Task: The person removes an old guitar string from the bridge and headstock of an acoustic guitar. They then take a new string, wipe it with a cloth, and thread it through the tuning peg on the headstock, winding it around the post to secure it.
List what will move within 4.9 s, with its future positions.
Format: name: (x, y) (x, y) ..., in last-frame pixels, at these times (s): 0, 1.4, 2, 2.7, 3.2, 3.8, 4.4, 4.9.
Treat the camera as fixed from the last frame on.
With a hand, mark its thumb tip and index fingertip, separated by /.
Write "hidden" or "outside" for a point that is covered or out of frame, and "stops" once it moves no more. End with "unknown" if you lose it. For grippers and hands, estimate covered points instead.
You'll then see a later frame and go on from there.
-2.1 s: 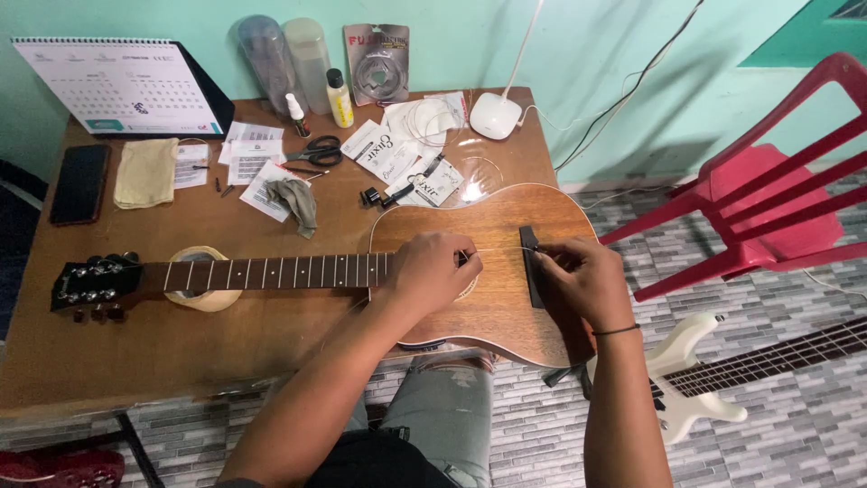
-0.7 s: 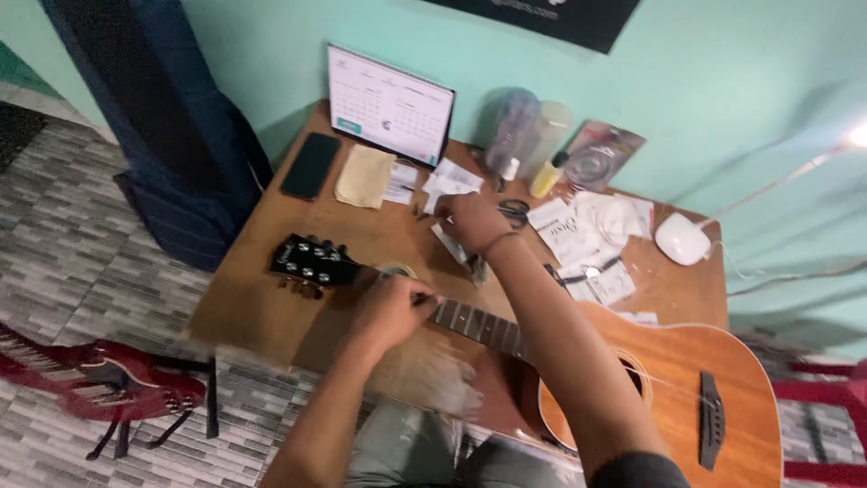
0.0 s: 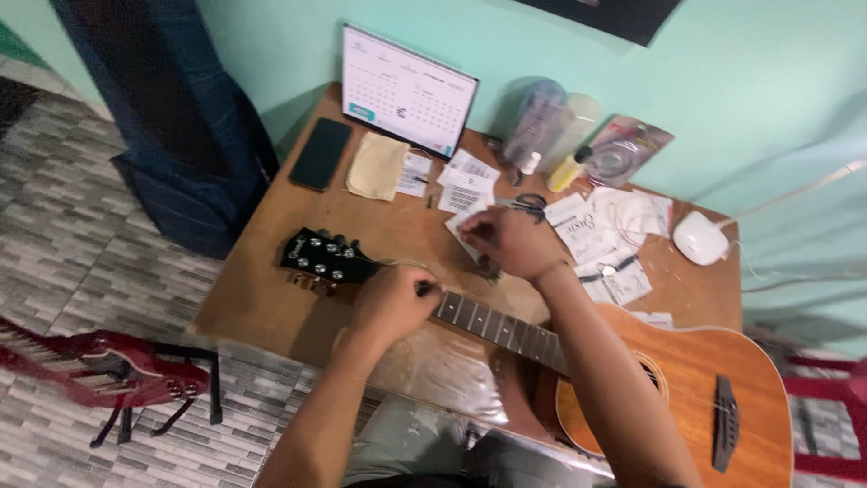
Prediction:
thin metal guitar string: (522, 325) (616, 348) (555, 342) (565, 346) (564, 346) (552, 340) stops
small black bridge pin: (465, 233) hidden hidden (838, 463) (835, 450) (796, 431) (795, 435) (789, 430)
left hand: (443, 294)/(440, 288) (601, 380)/(639, 325) (676, 395)/(672, 390) (678, 392)/(673, 388) stops
right hand: (466, 235)/(464, 229) (679, 381)/(678, 375) (775, 401)/(768, 398) (771, 444)/(787, 428) (776, 426)/(788, 412) (748, 412)/(760, 406) (751, 416)/(749, 411) (747, 416)/(745, 415)

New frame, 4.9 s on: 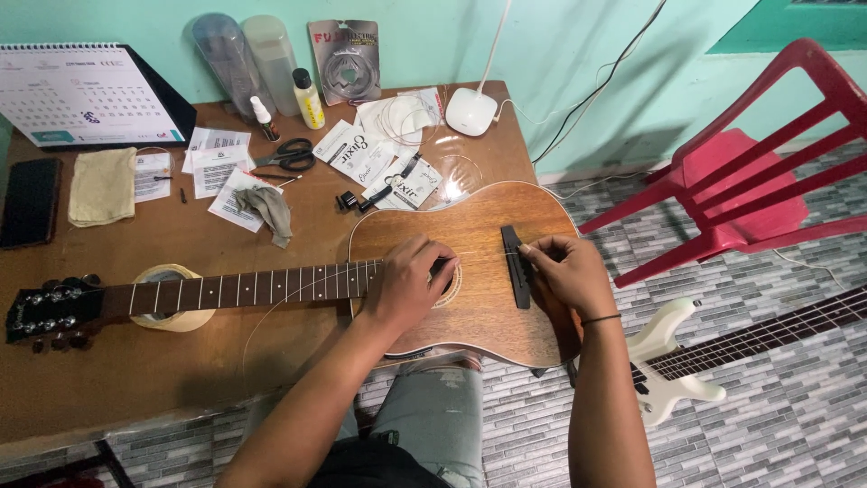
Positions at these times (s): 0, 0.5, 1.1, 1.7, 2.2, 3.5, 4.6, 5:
thin metal guitar string: (329, 274) (332, 276) (320, 251) (267, 276) (272, 270) (340, 289) (340, 275) (336, 278)
crumpled grey cloth: (268, 211) (268, 211) (268, 211) (254, 186) (480, 286) (531, 258) (536, 267) (530, 261)
left hand: (455, 261)/(449, 260) (466, 259)/(459, 261) (290, 261)/(292, 256) (207, 282)/(208, 281) (213, 280)/(216, 276) (465, 280)/(461, 278) (505, 262)/(500, 262) (498, 262)/(493, 263)
right hand: (525, 253)/(528, 253) (523, 254)/(528, 257) (402, 210)/(418, 206) (258, 189)/(251, 173) (479, 300)/(464, 282) (523, 252)/(527, 241) (524, 251)/(534, 253) (521, 250)/(534, 249)

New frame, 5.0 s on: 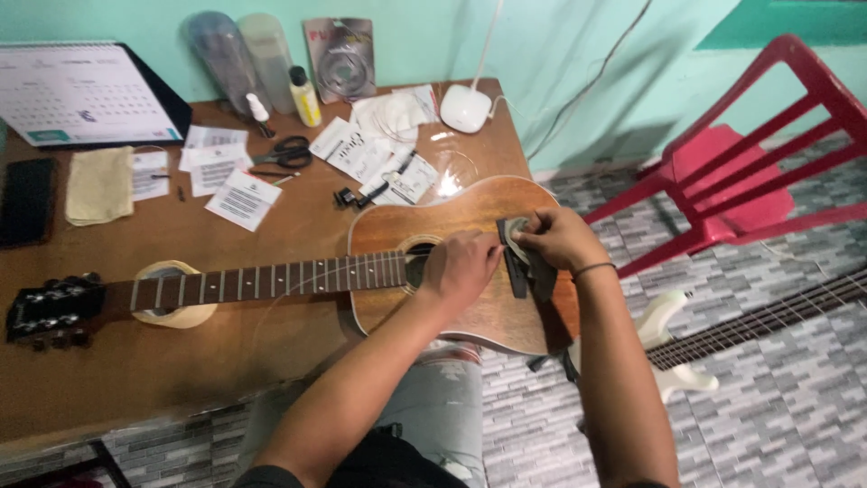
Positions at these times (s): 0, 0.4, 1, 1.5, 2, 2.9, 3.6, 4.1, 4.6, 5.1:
brown acoustic guitar: (383, 270) (383, 270) (383, 270) (383, 270) (383, 270) (383, 270) (389, 271) (368, 280) stops
thin metal guitar string: (339, 270) (392, 252) (189, 270) (125, 272) (83, 296) (21, 311) (64, 290) outside outside outside
crumpled grey cloth: (528, 253) (512, 230) (168, 198) (137, 198) stops
left hand: (498, 252)/(493, 254) (383, 245)/(376, 255) (98, 275)/(106, 277) outside outside outside/(7, 335) outside outside outside outside
right hand: (520, 242)/(533, 240) (508, 205)/(522, 203) (192, 228)/(190, 224) (94, 279)/(83, 278) outside outside outside outside outside outside

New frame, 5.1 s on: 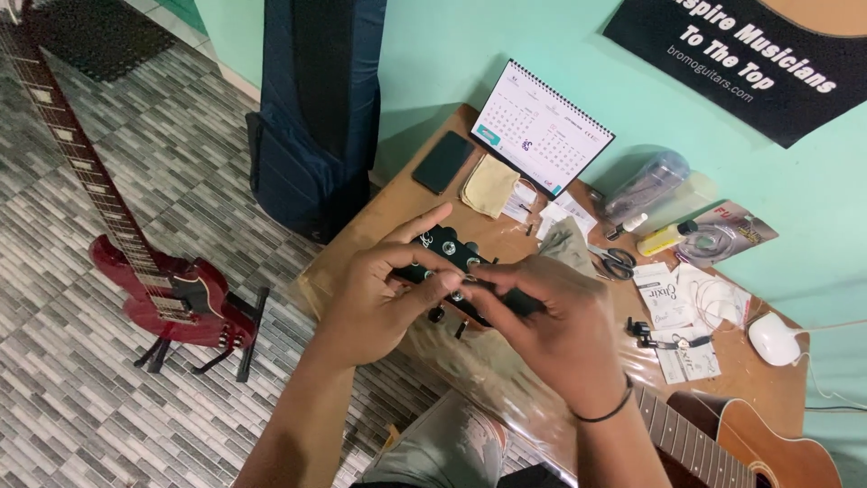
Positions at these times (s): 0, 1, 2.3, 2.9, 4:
brown acoustic guitar: (704, 458) (708, 455) (731, 460) outside outside
thin metal guitar string: (569, 346) (573, 345) (600, 298) (639, 287) (697, 297)
left hand: (452, 275)/(459, 280) (467, 289)/(465, 287) (462, 256)/(489, 249) (480, 316)/(475, 197) (489, 357)/(455, 198)
right hand: (467, 297)/(473, 274) (483, 283)/(482, 277) (533, 258)/(540, 258) (635, 281)/(645, 293) (754, 326)/(719, 287)

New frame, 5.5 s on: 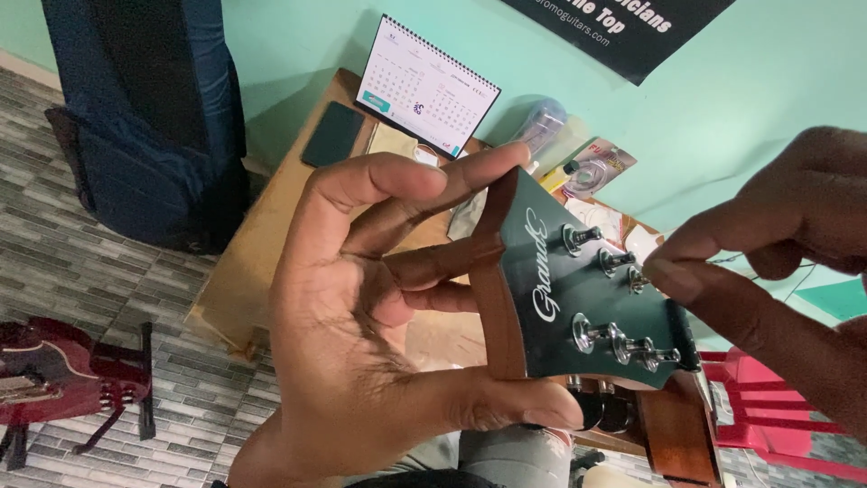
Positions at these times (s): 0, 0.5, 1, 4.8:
left hand: (550, 405)/(438, 202) (555, 398)/(439, 199) (537, 387)/(429, 198) (563, 424)/(461, 209)

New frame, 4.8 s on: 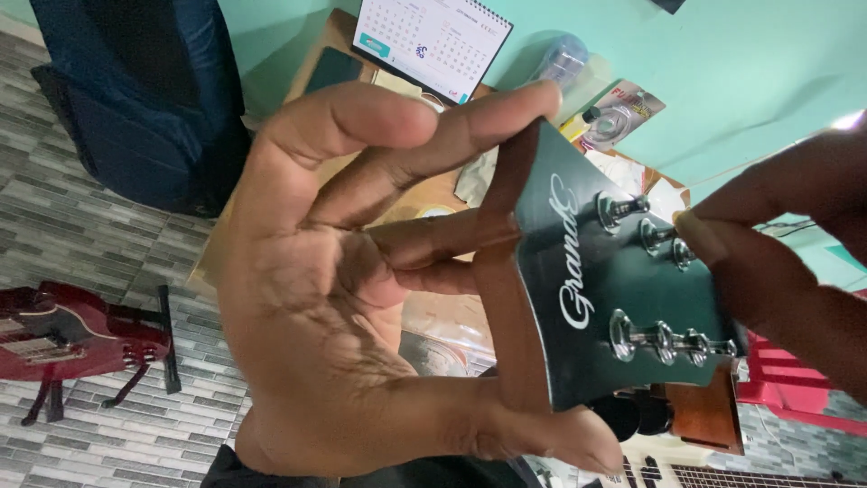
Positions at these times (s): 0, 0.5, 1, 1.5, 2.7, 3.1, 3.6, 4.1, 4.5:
brown acoustic guitar: (698, 373) (692, 361) (690, 355) (680, 346) (601, 303) (586, 302) stops
thin metal guitar string: hidden hidden (588, 221) (498, 176) (550, 346) (529, 338) (524, 330) (528, 319) (533, 316)
left hand: (566, 441)/(441, 163) (542, 438)/(404, 140) (516, 347)/(421, 143) (437, 277)/(372, 135) (329, 217)/(303, 168) (336, 214)/(320, 198) (345, 226)/(346, 217) (346, 222)/(344, 215) (342, 219)/(336, 214)

